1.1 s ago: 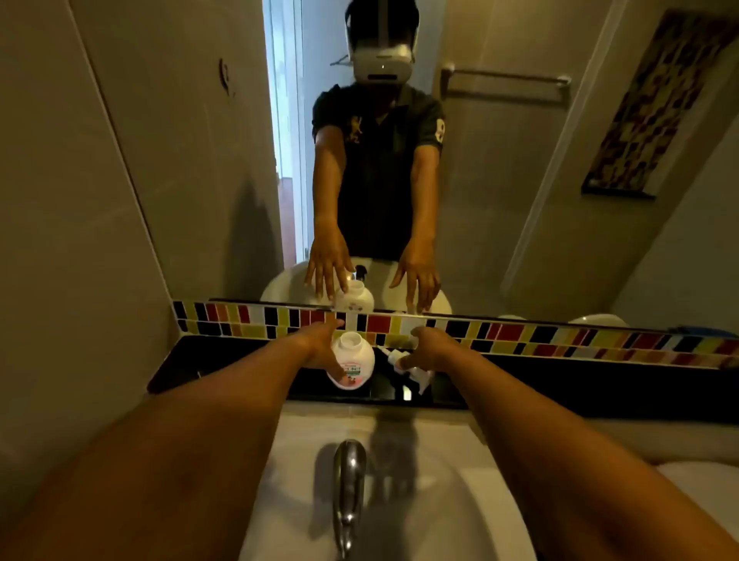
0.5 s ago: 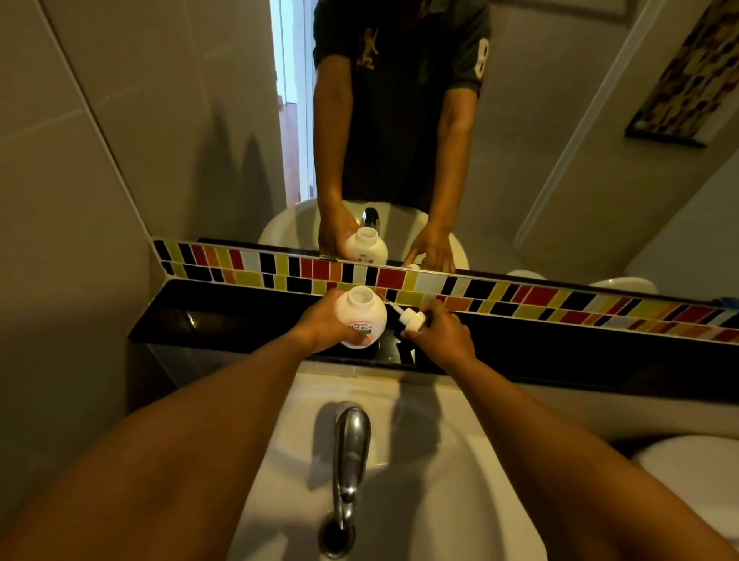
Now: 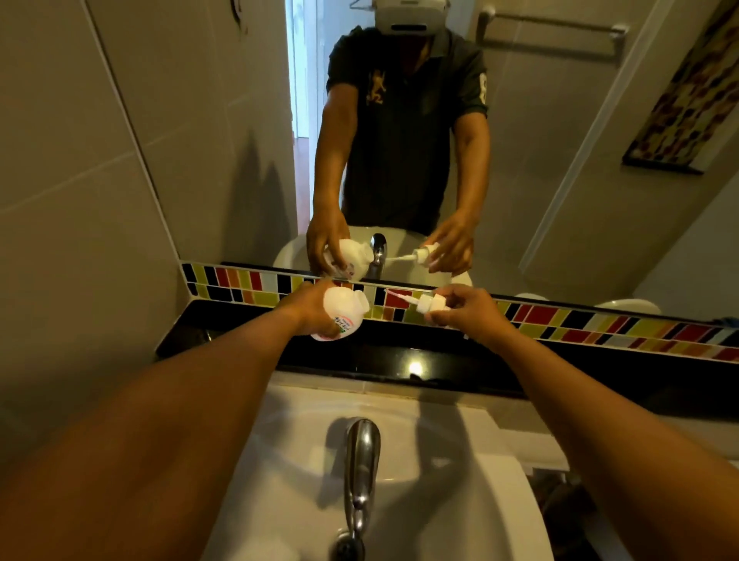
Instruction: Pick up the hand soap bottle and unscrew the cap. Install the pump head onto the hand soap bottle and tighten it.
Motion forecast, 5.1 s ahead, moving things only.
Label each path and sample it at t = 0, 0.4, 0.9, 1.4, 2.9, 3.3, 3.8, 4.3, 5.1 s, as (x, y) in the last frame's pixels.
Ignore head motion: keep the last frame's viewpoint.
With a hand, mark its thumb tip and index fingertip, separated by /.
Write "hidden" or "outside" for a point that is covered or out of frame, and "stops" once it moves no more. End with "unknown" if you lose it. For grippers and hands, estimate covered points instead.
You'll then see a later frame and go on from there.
white hand soap bottle: (343, 312) (357, 316) (367, 321) (376, 302) (379, 303) (374, 300) (371, 297) (374, 298) (382, 307)
white soap pump head: (432, 305) (417, 298) (413, 307) (426, 262) (425, 254) (421, 252) (419, 250) (423, 250) (429, 247)
left hand: (340, 335)/(337, 290) (351, 338)/(356, 293) (361, 343)/(370, 302) (373, 320)/(378, 286) (380, 316)/(383, 289) (374, 313)/(378, 286) (372, 311)/(374, 282) (375, 312)/(378, 284) (380, 312)/(383, 296)
right hand: (428, 318)/(432, 297) (416, 315)/(408, 279) (404, 325)/(392, 283) (404, 287)/(431, 234) (406, 276)/(403, 271) (399, 272)/(396, 266) (398, 271)/(395, 266) (397, 270)/(397, 265) (397, 257)/(401, 266)

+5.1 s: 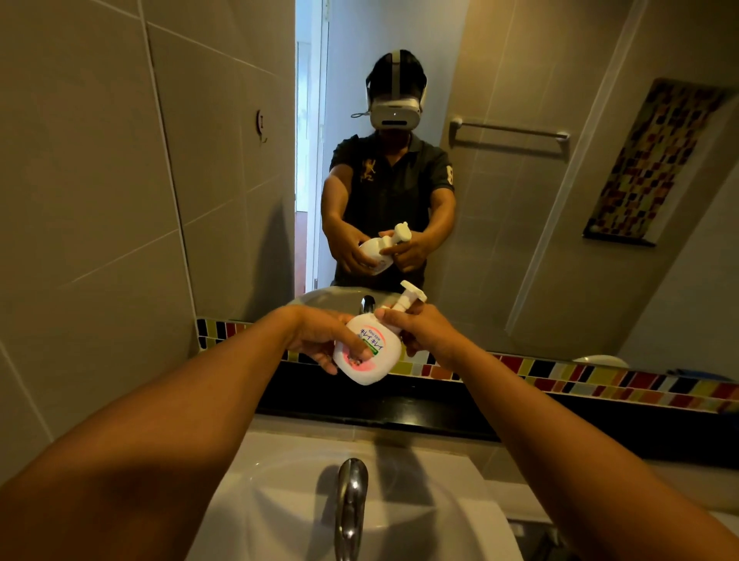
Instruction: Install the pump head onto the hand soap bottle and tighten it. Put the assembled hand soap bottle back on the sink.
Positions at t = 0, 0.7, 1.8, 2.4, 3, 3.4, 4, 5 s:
white hand soap bottle: (368, 349) (386, 341) (374, 342) (370, 372) stops
white soap pump head: (404, 301) (423, 298) (391, 299) (383, 338) (377, 348) stops
left hand: (366, 353)/(370, 342) (390, 352)/(386, 327) (382, 351)/(371, 324) (368, 384)/(366, 354) (369, 391)/(364, 361) (369, 392)/(365, 363) (369, 392)/(367, 363) (356, 401)/(346, 358)
right hand: (380, 309)/(383, 317) (388, 303)/(400, 311) (382, 329)/(392, 319) (378, 380)/(380, 353) (386, 381)/(381, 358) (383, 325)/(372, 335) (384, 328)/(374, 330) (412, 374)/(412, 374)

